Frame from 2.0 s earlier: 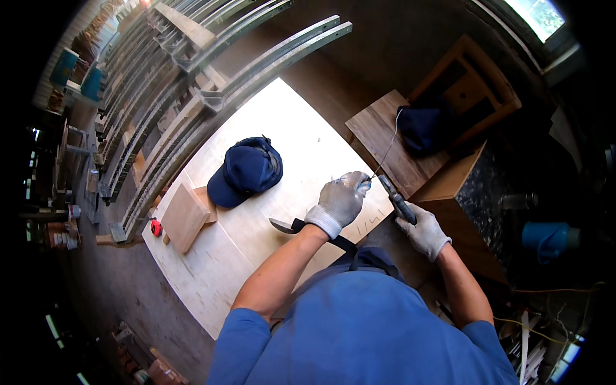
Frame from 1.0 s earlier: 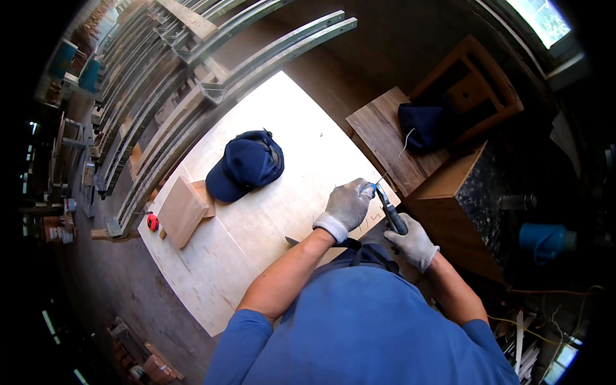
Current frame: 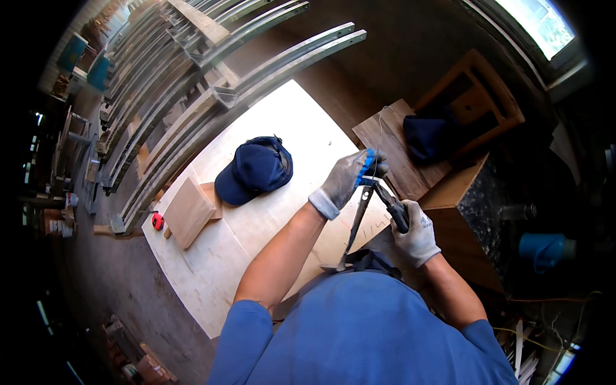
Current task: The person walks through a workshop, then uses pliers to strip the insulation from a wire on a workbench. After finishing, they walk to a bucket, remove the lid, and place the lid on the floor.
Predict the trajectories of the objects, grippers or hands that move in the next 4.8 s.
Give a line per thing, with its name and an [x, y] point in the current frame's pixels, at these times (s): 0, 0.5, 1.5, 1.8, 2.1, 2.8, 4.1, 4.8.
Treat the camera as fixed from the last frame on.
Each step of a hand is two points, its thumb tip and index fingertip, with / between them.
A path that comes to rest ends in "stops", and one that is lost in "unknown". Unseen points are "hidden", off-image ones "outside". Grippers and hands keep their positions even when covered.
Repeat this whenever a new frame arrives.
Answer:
black-handled pliers: [391, 202] [396, 208] [409, 198] [404, 203] [400, 209] [398, 211] [397, 214] [401, 207]
thin metal wire: [379, 140] [379, 136] [389, 154] [389, 164] [376, 185] [387, 217] [387, 219] [393, 234]
long-handled metal ladle: [357, 221] [364, 224] [367, 195] [308, 233] [291, 245] [293, 265] [272, 241] [274, 231]
left hand: [366, 151]/[382, 160] [376, 153]/[391, 154] [383, 194]/[387, 185] [380, 195]/[376, 182] [366, 195]/[365, 187] [359, 210]/[365, 220] [359, 213]/[364, 220] [359, 210]/[362, 212]
right hand: [395, 221]/[402, 204] [405, 223]/[411, 204] [419, 212]/[423, 191] [411, 219]/[417, 200] [409, 229]/[410, 207] [420, 218]/[407, 197] [413, 229]/[406, 216] [414, 229]/[410, 218]

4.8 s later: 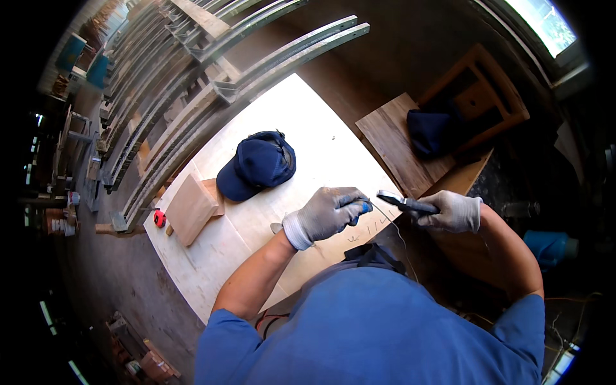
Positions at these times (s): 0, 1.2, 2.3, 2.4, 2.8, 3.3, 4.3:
black-handled pliers: [406, 203] [390, 178] [395, 195] [395, 196] [393, 207] [393, 211] [403, 205]
thin metal wire: [398, 232] [403, 206] [400, 213] [397, 213] [394, 228] [391, 239] [407, 160]
long-handled metal ladle: [277, 228] [319, 241] [322, 230] [322, 233] [322, 232] [323, 231] [319, 226]
left hand: [364, 206]/[367, 209] [349, 178]/[358, 193] [355, 169]/[363, 188] [356, 170]/[364, 190] [359, 176]/[361, 198] [359, 181]/[362, 200] [356, 160]/[365, 178]
right hand: [419, 226]/[415, 214] [414, 175]/[410, 154] [401, 221]/[396, 219] [402, 223]/[395, 222] [405, 231]/[391, 230] [411, 232]/[396, 242] [407, 232]/[402, 218]

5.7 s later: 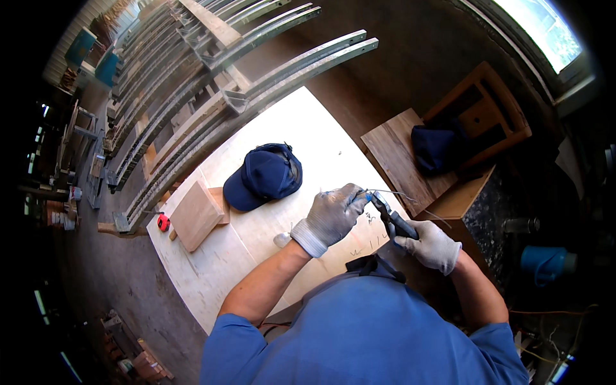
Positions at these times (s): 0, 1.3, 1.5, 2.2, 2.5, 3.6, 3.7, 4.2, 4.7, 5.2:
thin metal wire: [410, 199] [411, 202] [410, 202] [412, 208] [421, 209] [421, 209] [422, 207] [419, 198] [409, 203] [410, 206]
long-handled metal ladle: [285, 240] [288, 246] [287, 246] [287, 245] [286, 242] [276, 245] [302, 268] [324, 258] [306, 275] [276, 264]
left hand: [367, 199]/[360, 199] [367, 205]/[362, 203] [367, 204]/[362, 202] [372, 210]/[366, 207] [368, 216]/[363, 212] [366, 221]/[365, 228] [364, 216]/[366, 227] [358, 205]/[363, 221] [360, 210]/[362, 221] [361, 210]/[358, 218]
right hand: [395, 241]/[397, 237] [396, 236]/[400, 211] [396, 237]/[398, 213] [391, 252]/[395, 242] [390, 253]/[392, 248] [400, 248]/[403, 249] [400, 247]/[404, 249] [395, 248]/[399, 239] [394, 243]/[400, 232] [395, 241]/[400, 232]

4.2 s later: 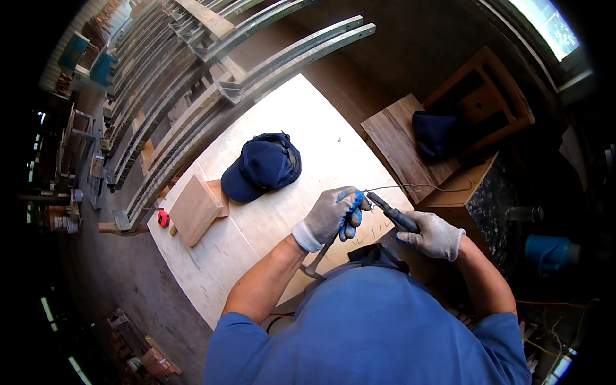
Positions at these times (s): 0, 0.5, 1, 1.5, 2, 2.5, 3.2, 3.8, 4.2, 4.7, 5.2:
black-handled pliers: [393, 213] [392, 208] [390, 210] [391, 208] [389, 212] [386, 214] [391, 203] [388, 200] stops
thin metal wire: [422, 186] [411, 191] [412, 193] [412, 193] [415, 199] [412, 199] [421, 163] [419, 157] [425, 159] [412, 145] [416, 148]
long-handled metal ladle: [325, 249] [307, 266] [276, 256] [274, 258] [277, 254] [293, 252] [319, 249] stops
right hand: [398, 237]/[402, 227] [396, 232]/[403, 221] [398, 230]/[403, 220] [398, 228]/[403, 219] [393, 234]/[400, 226] [387, 236]/[394, 235] [396, 224]/[402, 188] [398, 214]/[398, 183] [399, 217]/[397, 198] [389, 224]/[389, 202] [389, 224]/[392, 195]

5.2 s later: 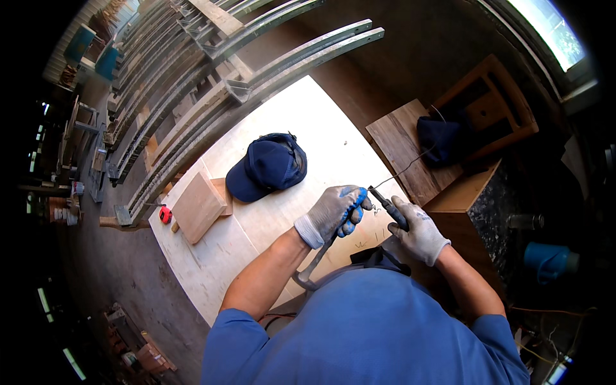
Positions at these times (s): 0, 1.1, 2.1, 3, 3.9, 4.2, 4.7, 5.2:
black-handled pliers: [390, 207] [391, 211] [398, 208] [407, 196] [409, 196] [408, 197] [404, 201] [401, 205]
thin metal wire: [423, 154] [422, 156] [418, 166] [407, 171] [408, 169] [410, 168] [401, 172] [386, 182]
long-handled metal ladle: [322, 250] [313, 267] [308, 265] [289, 251] [291, 254] [292, 254] [293, 253] [298, 243]
left hand: [361, 191]/[367, 207] [368, 196]/[373, 209] [371, 213]/[374, 216] [361, 209]/[364, 201] [367, 209]/[365, 195] [373, 202]/[378, 191] [367, 199]/[370, 188] [369, 200]/[371, 185]
right hand: [392, 228]/[396, 199] [390, 232]/[395, 224] [404, 222]/[405, 210] [404, 218]/[406, 214] [403, 215]/[406, 211] [402, 219]/[402, 215] [397, 222]/[401, 217] [396, 225]/[392, 227]

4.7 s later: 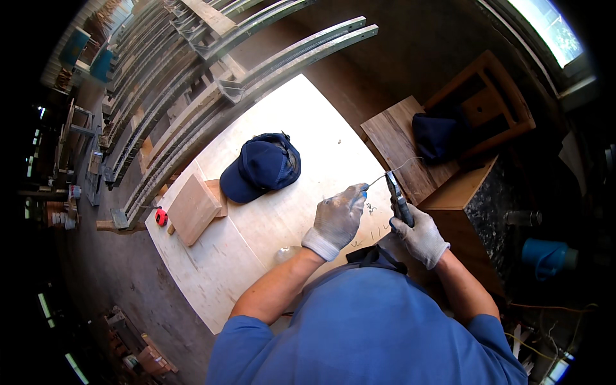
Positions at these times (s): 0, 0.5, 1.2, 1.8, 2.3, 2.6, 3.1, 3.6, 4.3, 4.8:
black-handled pliers: [398, 199] [396, 204] [399, 205] [392, 207] [391, 202] [382, 204] stops
thin metal wire: [395, 170] [380, 181] [381, 174] [373, 174] [371, 171] [367, 172] [365, 163] [372, 175] [374, 180] [377, 181]
long-handled metal ladle: [288, 254] [292, 244] [302, 245] [311, 246] [277, 230] [271, 233] [296, 268] [310, 260] [328, 247] [328, 247]
left hand: [360, 198]/[363, 187] [363, 199]/[364, 184] [374, 184]/[379, 177] [363, 174]/[371, 189] [358, 176]/[362, 175] [358, 191]/[361, 192] [359, 187]/[365, 192] [361, 197]/[366, 182] [362, 202]/[372, 177] [365, 204]/[375, 181]
right hand: [392, 221]/[396, 216] [391, 224]/[387, 226] [410, 212]/[383, 226] [407, 210]/[380, 226] [403, 205]/[374, 219] [390, 215]/[361, 226] [393, 220]/[400, 197] [397, 221]/[402, 207] [404, 206]/[405, 183] [399, 217]/[404, 198]

